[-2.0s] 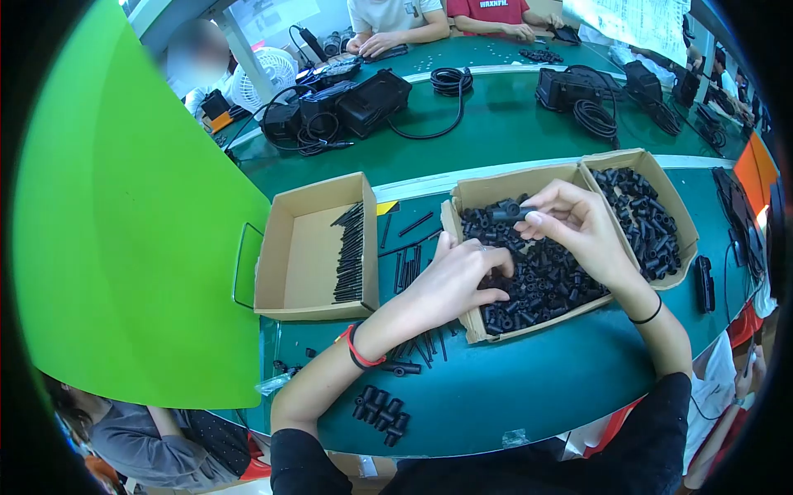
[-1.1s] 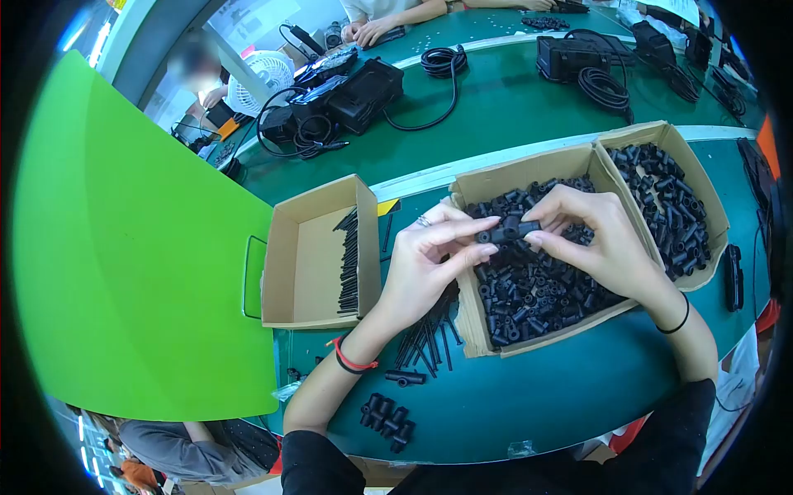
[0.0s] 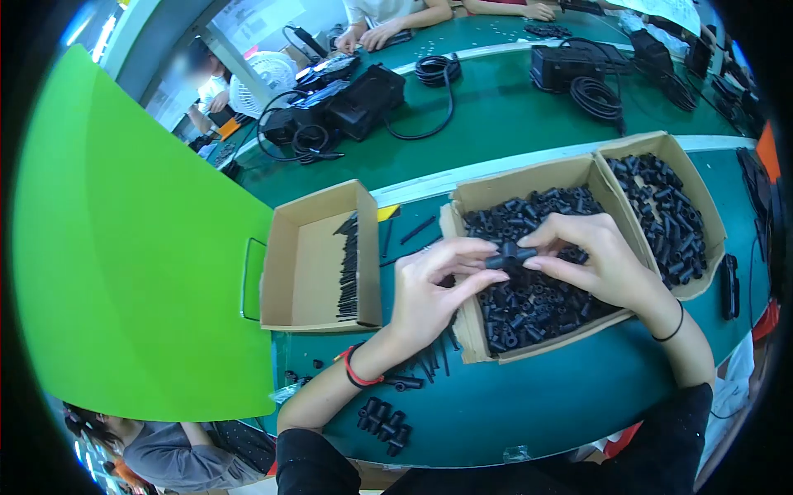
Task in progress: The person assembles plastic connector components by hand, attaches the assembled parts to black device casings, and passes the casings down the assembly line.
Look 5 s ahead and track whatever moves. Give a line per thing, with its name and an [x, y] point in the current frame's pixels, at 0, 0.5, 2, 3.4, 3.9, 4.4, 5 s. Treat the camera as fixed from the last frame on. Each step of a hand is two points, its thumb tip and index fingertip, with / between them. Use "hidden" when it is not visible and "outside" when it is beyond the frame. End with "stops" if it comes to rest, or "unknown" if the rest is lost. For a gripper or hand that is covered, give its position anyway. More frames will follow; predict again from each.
black plastic connector half: [520, 254] [527, 251] [507, 273] [504, 265] stops
black plastic connector half: [497, 261] [506, 263] [500, 294] [500, 286] stops
left hand: [496, 276]/[490, 245] [492, 282]/[499, 251] [501, 314]/[512, 259] [502, 304]/[506, 249] stops
right hand: [532, 266]/[531, 247] [542, 256]/[530, 243] [531, 304]/[541, 270] [530, 301]/[541, 284] [530, 298]/[542, 282] unknown

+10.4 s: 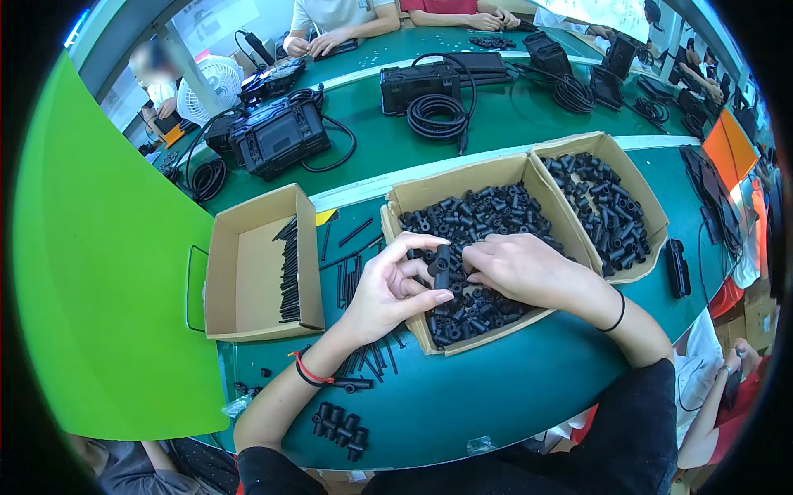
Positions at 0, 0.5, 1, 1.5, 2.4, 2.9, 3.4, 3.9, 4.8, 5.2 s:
black HME device casing: [606, 87] [606, 87] [606, 87] [606, 87] [606, 87] [606, 87] [606, 87] [606, 87] [587, 42] [680, 79]
left hand: [445, 296]/[442, 241] [445, 298]/[442, 242] [445, 299]/[444, 243] [445, 299]/[444, 242] [450, 304]/[451, 250] [450, 306]/[451, 251] [447, 304]/[450, 251] [447, 307]/[450, 251] [448, 310]/[452, 253] [452, 311]/[448, 260]
right hand: [474, 281]/[482, 267] [476, 281]/[480, 268] [475, 279]/[479, 268] [473, 281]/[483, 267] [528, 127]/[535, 122] [566, 125]/[581, 97] [570, 123]/[577, 96] [569, 120]/[578, 99] [583, 87]/[594, 79] [696, 131]/[695, 117]

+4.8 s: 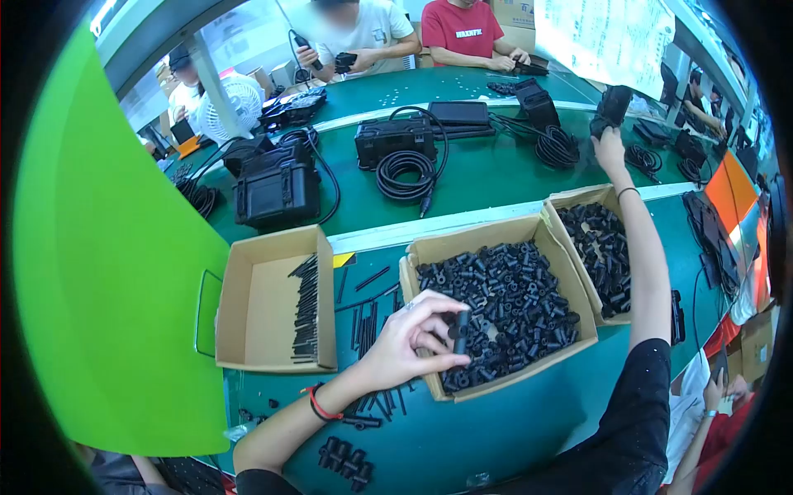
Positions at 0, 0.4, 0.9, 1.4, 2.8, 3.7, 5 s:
black plastic connector half: [462, 322] [470, 311] [440, 343] [421, 430] [433, 434] [373, 447] [400, 89]
black plastic connector half: [460, 343] [470, 331] [442, 365] [423, 452] [436, 456] [379, 477] [394, 91]
black HME device casing: [608, 115] [668, 195] [546, 440] [499, 446] [506, 442] [457, 458] [414, 105]
left hand: [461, 360]/[468, 310] [464, 362]/[465, 315] [455, 409]/[450, 355] [433, 467]/[431, 426] [445, 462]/[458, 442] outside [380, 489]/[377, 478]
right hand: [594, 140]/[605, 132] [698, 197]/[698, 180] [621, 364]/[598, 374] [556, 400]/[549, 392] [554, 396]/[545, 396] [523, 474]/[511, 398] [412, 115]/[419, 99]

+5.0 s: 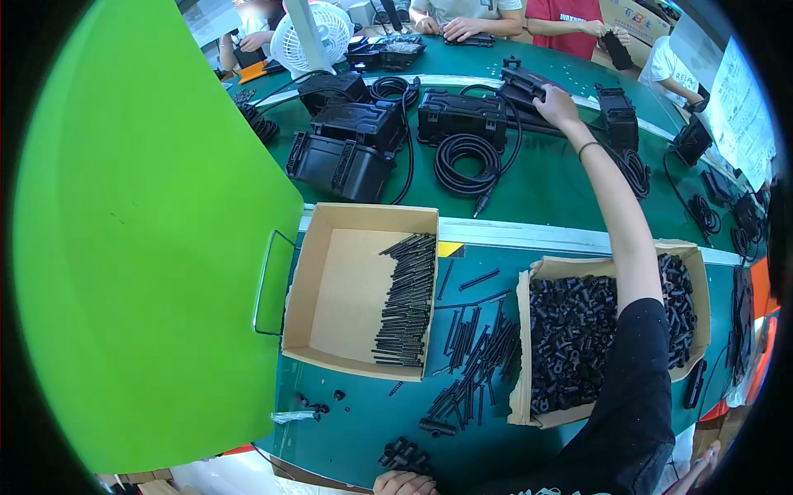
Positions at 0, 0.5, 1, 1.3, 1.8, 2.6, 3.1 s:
left hand: [429, 488]/[431, 479] [430, 487]/[431, 480] [433, 487]/[428, 484] [436, 486]/[431, 485] outside outside [545, 445]/[573, 426]
right hand: [532, 99]/[541, 84] [537, 111]/[536, 99] [544, 124]/[543, 113] [563, 112]/[558, 102] [670, 318]/[678, 287] [667, 334]/[666, 322] [659, 369]/[660, 363]

